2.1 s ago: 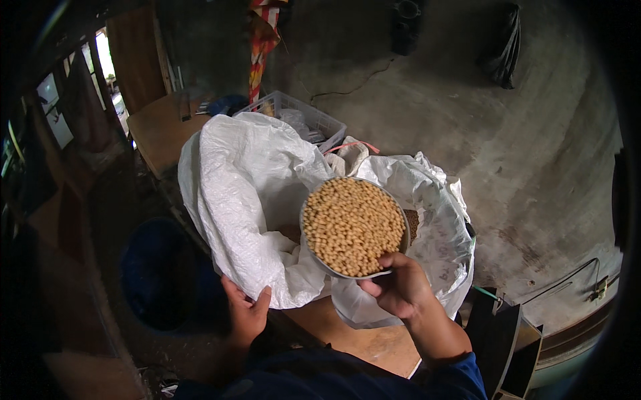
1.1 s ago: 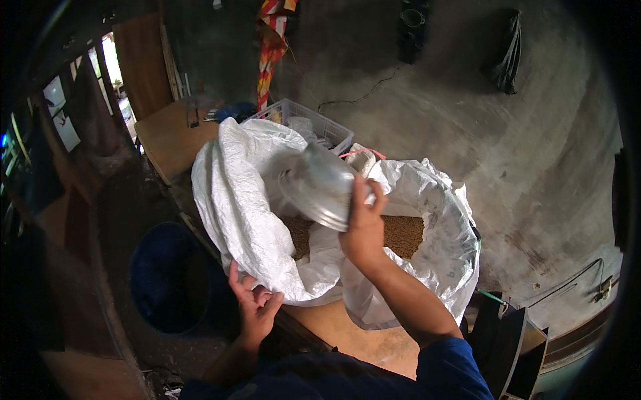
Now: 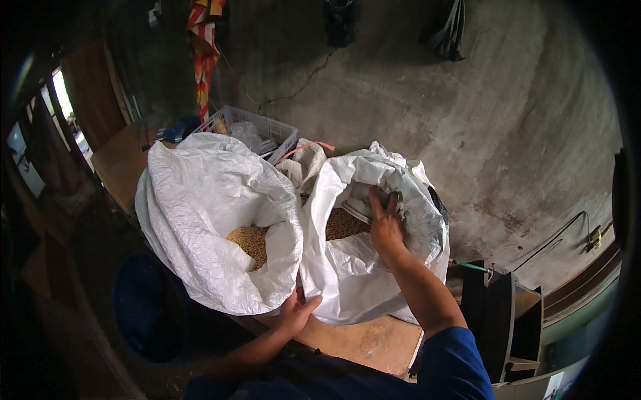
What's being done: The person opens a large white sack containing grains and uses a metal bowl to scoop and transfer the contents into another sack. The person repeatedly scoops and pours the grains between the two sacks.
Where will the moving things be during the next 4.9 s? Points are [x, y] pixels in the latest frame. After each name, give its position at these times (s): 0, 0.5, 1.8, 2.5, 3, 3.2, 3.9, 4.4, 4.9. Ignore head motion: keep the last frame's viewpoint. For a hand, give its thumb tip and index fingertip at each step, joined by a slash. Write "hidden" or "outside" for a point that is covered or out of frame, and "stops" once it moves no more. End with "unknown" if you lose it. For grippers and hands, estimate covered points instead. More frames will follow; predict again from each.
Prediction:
metal bowl: [365, 204] [352, 218] [357, 229] [294, 232] [244, 209] [248, 201] [349, 229] [361, 213] [342, 224]
left hand: [321, 299]/[307, 270] [333, 276]/[313, 253] [286, 336]/[284, 321] [228, 298]/[194, 278] [240, 311]/[204, 286] [242, 309]/[205, 284] [329, 301]/[298, 269] [314, 282]/[298, 261] [326, 274]/[306, 253]
right hand: [382, 224]/[371, 189] [354, 240]/[370, 200] [373, 248]/[365, 247] [324, 257]/[313, 248] [272, 227]/[256, 185] [275, 219]/[243, 192] [378, 250]/[368, 212] [376, 234]/[370, 199] [349, 243]/[364, 205]

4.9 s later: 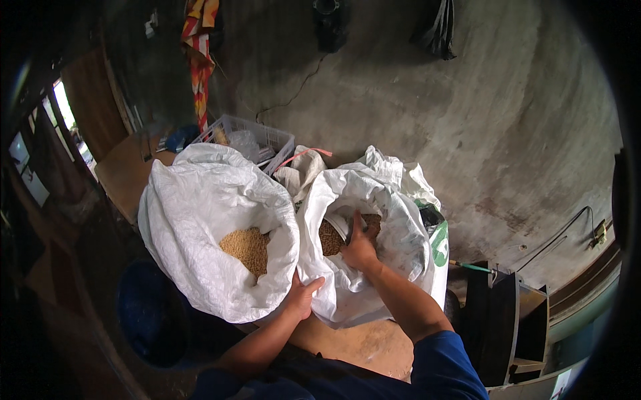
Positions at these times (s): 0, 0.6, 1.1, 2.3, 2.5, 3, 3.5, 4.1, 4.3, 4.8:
metal bowl: [340, 229] [345, 231] [353, 222] [254, 213] [247, 213] [324, 189] [354, 235] [355, 222] [352, 227] [330, 242]
white sack with green print: [371, 242] [373, 247] [365, 256] [359, 252] [354, 254] [356, 264] [364, 264] [358, 252] [358, 252] [365, 251]
left hand: [324, 279]/[305, 259] [321, 278]/[307, 260] [311, 284]/[312, 269] [329, 312]/[326, 291] [327, 312]/[324, 290] [333, 298]/[310, 271] [315, 295]/[312, 272] [312, 303]/[306, 276] [310, 299]/[304, 272] [304, 292]/[298, 265]
right hand: [347, 248]/[362, 210] [353, 241]/[349, 243] [367, 233]/[361, 234] [278, 222]/[285, 180] [271, 230]/[255, 189] [353, 222]/[378, 169] [370, 248]/[369, 208] [368, 240]/[363, 205] [358, 247]/[365, 206] [334, 254]/[351, 229]

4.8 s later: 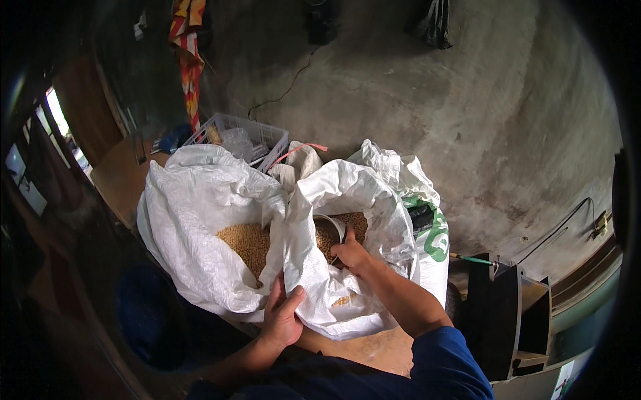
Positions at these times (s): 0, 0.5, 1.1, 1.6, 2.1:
metal bowl: [329, 238] [334, 233] [348, 231] [260, 194] [242, 195]
white sack with green print: [363, 246] [362, 251] [362, 263] [361, 252] [361, 251]
left hand: [303, 291]/[296, 263] [298, 293]/[290, 263] [303, 296]/[292, 270] [317, 299]/[303, 272] [314, 300]/[299, 271]
right hand: [332, 251]/[349, 225] [344, 245]/[337, 245] [378, 253]/[366, 249] [281, 203]/[296, 161] [270, 206]/[229, 180]

